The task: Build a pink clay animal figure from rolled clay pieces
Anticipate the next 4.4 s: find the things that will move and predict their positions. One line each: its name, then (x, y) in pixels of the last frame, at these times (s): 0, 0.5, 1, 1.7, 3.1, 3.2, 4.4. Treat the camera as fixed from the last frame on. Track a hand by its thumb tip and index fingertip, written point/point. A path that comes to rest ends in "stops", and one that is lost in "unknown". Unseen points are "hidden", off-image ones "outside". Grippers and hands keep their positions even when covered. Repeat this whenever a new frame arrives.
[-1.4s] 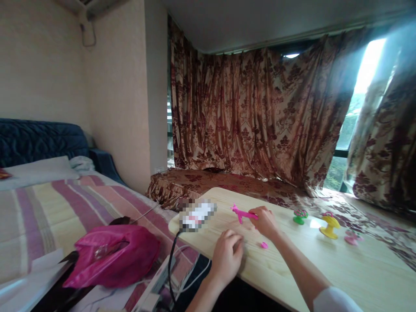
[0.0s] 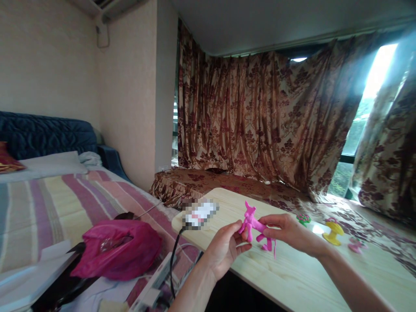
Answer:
left hand: (241, 222)/(246, 231) (240, 222)/(243, 230) (238, 227)/(247, 233) (240, 227)/(244, 233) (240, 232)/(245, 238) (241, 232)/(244, 237) (235, 234)/(236, 232)
right hand: (263, 231)/(256, 230) (262, 232)/(255, 232) (259, 227)/(255, 228) (258, 231)/(254, 229) (264, 229)/(259, 228) (264, 229)/(259, 228) (261, 220)/(260, 217)

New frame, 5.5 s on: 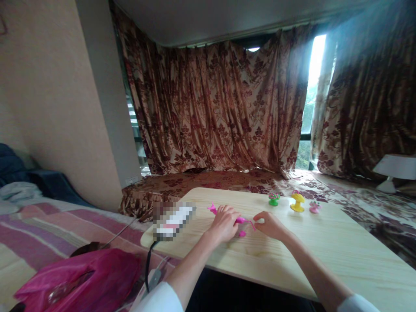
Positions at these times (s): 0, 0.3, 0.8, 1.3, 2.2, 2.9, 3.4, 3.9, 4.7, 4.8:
pink clay animal figure: (229, 216) (229, 215) (229, 211) (232, 209) (234, 209) (234, 208) (231, 208) (229, 206) (225, 211) (225, 210)
left hand: (238, 224)/(244, 223) (237, 222)/(243, 222) (236, 216)/(243, 212) (239, 215)/(250, 213) (241, 213)/(248, 214) (242, 213)/(253, 204) (240, 210)/(250, 203) (238, 207)/(247, 202) (231, 213)/(238, 213) (231, 212)/(238, 212)
right hand: (253, 220)/(253, 215) (253, 221)/(252, 218) (251, 215)/(248, 211) (251, 211)/(248, 211) (255, 205)/(250, 206) (256, 206)/(252, 206) (260, 211)/(257, 214) (263, 211)/(256, 218) (253, 220)/(248, 217) (250, 219)/(246, 219)

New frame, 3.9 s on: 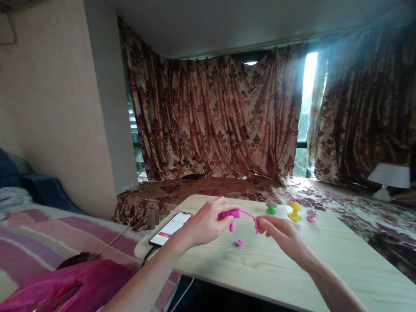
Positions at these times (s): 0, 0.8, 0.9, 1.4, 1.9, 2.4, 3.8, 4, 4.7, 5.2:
pink clay animal figure: (226, 215) (222, 219) (222, 219) (223, 219) (223, 219) (224, 224) (236, 216) (237, 217) (238, 211) (227, 215)
left hand: (234, 216)/(243, 211) (228, 222)/(234, 222) (228, 221)/(235, 221) (228, 221)/(235, 221) (226, 222)/(231, 220) (230, 227)/(230, 221) (236, 215)/(240, 214) (238, 217)/(242, 216) (237, 213)/(241, 211) (229, 214)/(232, 214)
right hand: (260, 221)/(253, 227) (250, 229)/(245, 226) (247, 228)/(243, 228) (251, 222)/(249, 226) (242, 234)/(243, 238) (247, 244)/(244, 249) (245, 217)/(239, 220) (246, 218)/(241, 219) (241, 223)/(242, 220) (247, 235)/(245, 229)

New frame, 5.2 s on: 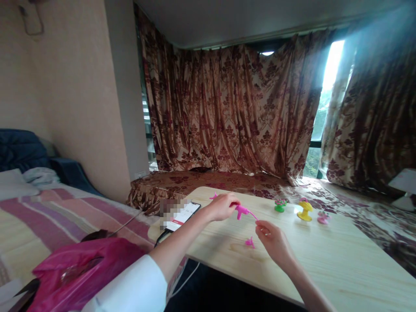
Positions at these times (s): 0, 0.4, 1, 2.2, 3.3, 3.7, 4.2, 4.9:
pink clay animal figure: (237, 208) (233, 215) (239, 214) (233, 212) (229, 216) stops
small pink clay lump: (249, 243) (249, 243) (249, 243) (249, 243) (237, 248) (226, 260) (211, 275) hidden
left hand: (239, 206)/(242, 207) (238, 214)/(239, 209) (239, 213)/(242, 213) (237, 214)/(238, 210) (224, 273)/(232, 264) (235, 282)/(240, 271) (232, 259)/(239, 260) (215, 241)/(218, 243)
right hand: (257, 229)/(254, 223) (258, 230)/(256, 230) (242, 219)/(240, 216) (255, 223)/(255, 219) (247, 242)/(249, 245) (244, 256)/(246, 259) (240, 271)/(239, 267) (241, 224)/(240, 219)

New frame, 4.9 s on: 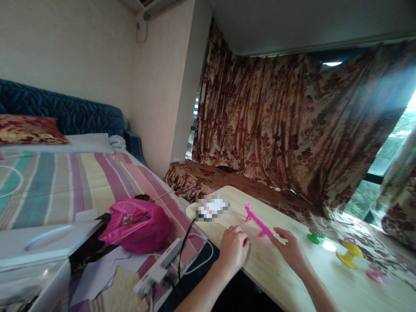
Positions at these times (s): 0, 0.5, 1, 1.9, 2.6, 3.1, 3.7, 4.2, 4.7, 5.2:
pink clay animal figure: (260, 224) (255, 218) (248, 220) (251, 223) (251, 223) (252, 224) (256, 223) (279, 208) (278, 215) (280, 215)
left hand: (250, 240)/(252, 243) (257, 228)/(264, 229) (272, 233)/(269, 222) (279, 238)/(275, 230) (274, 233)/(274, 226) (276, 236)/(275, 232) (275, 229)/(277, 232) (275, 229)/(279, 231) (284, 240)/(283, 229) (288, 243)/(285, 231)
right hand: (275, 235)/(274, 229) (271, 236)/(268, 227) (287, 247)/(283, 241) (289, 246)/(282, 250) (288, 253)/(286, 246) (292, 251)/(290, 250) (295, 241)/(290, 234) (303, 229)/(290, 224) (302, 234)/(287, 228) (304, 235)/(287, 229)

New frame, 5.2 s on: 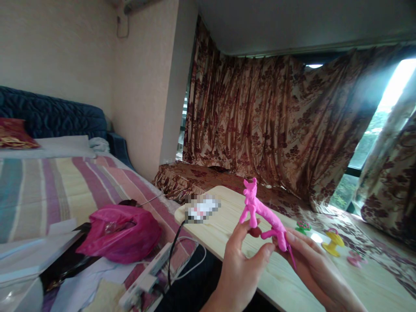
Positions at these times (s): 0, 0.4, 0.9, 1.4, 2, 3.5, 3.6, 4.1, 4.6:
pink clay animal figure: (266, 213) (260, 218) (258, 221) (259, 216) (254, 216) (278, 222) (277, 224) (274, 231) (271, 226)
left hand: (271, 241)/(268, 228) (264, 230)/(271, 240) (265, 232)/(269, 244) (263, 233)/(270, 257) (264, 233)/(271, 250) (242, 219)/(248, 220) (246, 221)/(256, 229) (250, 226)/(255, 249) (246, 222)/(249, 227)
right hand: (285, 231)/(271, 227) (282, 237)/(270, 231) (279, 239)/(268, 233) (278, 234)/(268, 222) (275, 237)/(267, 226) (298, 248)/(286, 244) (297, 250)/(285, 244) (293, 255)/(281, 247) (293, 252)/(285, 242)

